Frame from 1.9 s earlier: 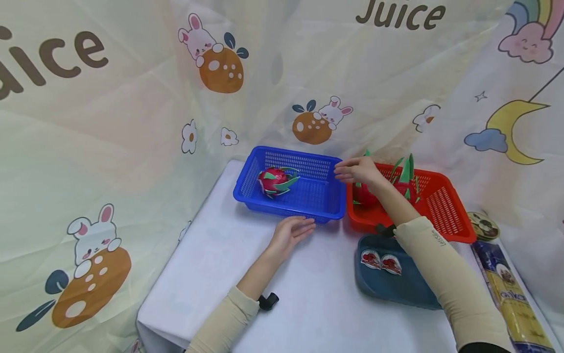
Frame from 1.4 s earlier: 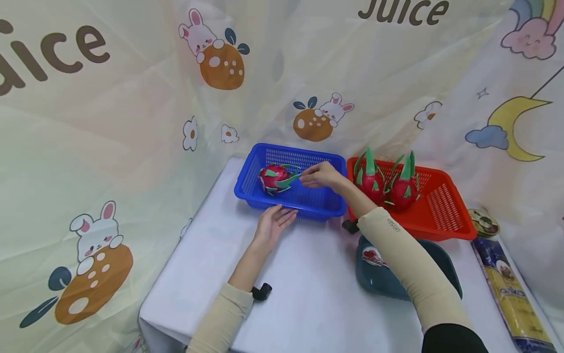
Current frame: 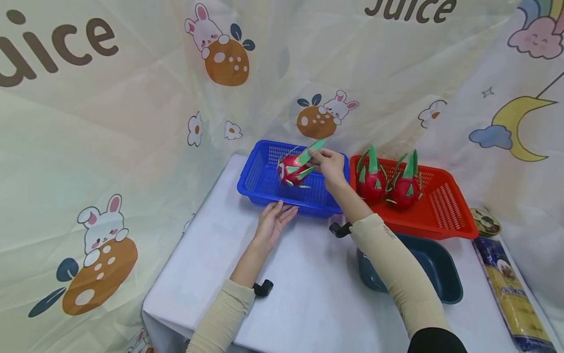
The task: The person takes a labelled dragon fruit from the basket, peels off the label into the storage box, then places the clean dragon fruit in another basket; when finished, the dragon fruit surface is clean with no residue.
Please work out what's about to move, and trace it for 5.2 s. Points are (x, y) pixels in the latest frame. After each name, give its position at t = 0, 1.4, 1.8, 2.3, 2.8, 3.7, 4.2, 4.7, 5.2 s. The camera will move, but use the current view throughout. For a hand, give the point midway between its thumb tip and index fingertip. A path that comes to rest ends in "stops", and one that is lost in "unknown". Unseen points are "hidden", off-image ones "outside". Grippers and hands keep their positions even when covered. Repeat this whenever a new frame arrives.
red dragon fruit with green leaves: (293, 170) (321, 214) (322, 236) (320, 250) stops
red and white sticker label: hidden (312, 228) (313, 250) (312, 263) (309, 263) (317, 263) (324, 263) stops
left hand: (285, 202) (286, 202) (286, 202) (287, 203) (304, 217) (310, 229) (318, 227) (316, 232) (315, 232)
right hand: (312, 151) (337, 180) (333, 204) (328, 220) (330, 217) (336, 252) (334, 256) stops

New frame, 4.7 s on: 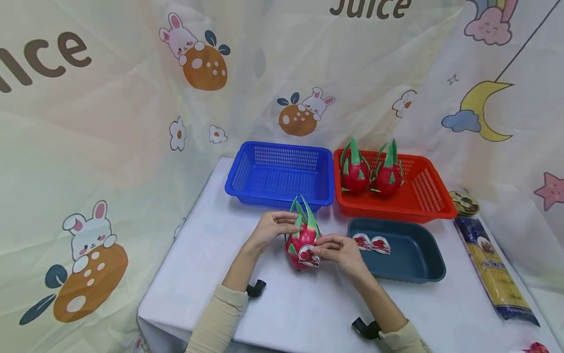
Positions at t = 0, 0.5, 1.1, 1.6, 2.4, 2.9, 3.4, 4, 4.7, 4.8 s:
red and white sticker label: (309, 256) (310, 256) (310, 254) (311, 253) (328, 241) (352, 232) (369, 240) (374, 260) stops
right hand: (318, 248) (318, 248) (320, 247) (319, 245) (338, 231) (364, 220) (378, 229) (379, 251) (384, 249) (386, 249)

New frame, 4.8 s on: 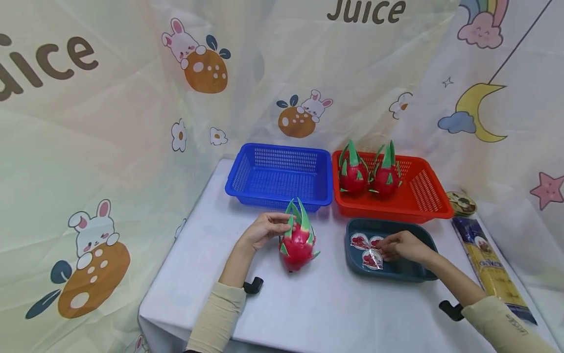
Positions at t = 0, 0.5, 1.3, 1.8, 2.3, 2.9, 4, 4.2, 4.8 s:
red dragon fruit with green leaves: (297, 246) (298, 247) (296, 247) (296, 246) (295, 246) (295, 246) (338, 212) (354, 201) (396, 179)
left hand: (293, 224) (293, 224) (291, 224) (292, 224) (292, 224) (292, 224) (303, 204) (316, 207) (338, 207)
right hand: (384, 249) (385, 251) (384, 249) (377, 232) (326, 216) (310, 220) (361, 184) (380, 171) (428, 154)

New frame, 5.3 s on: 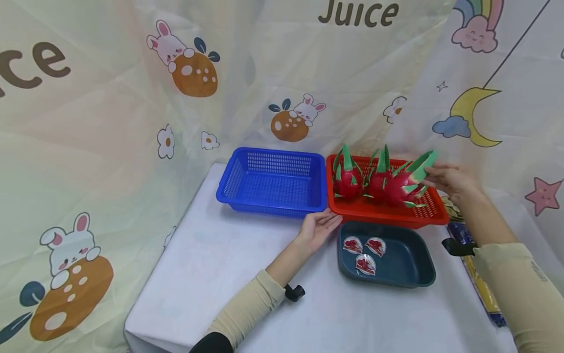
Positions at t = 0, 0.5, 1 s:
red dragon fruit with green leaves: (403, 187) (404, 197) (404, 200)
right hand: (428, 165) (426, 177) (435, 184)

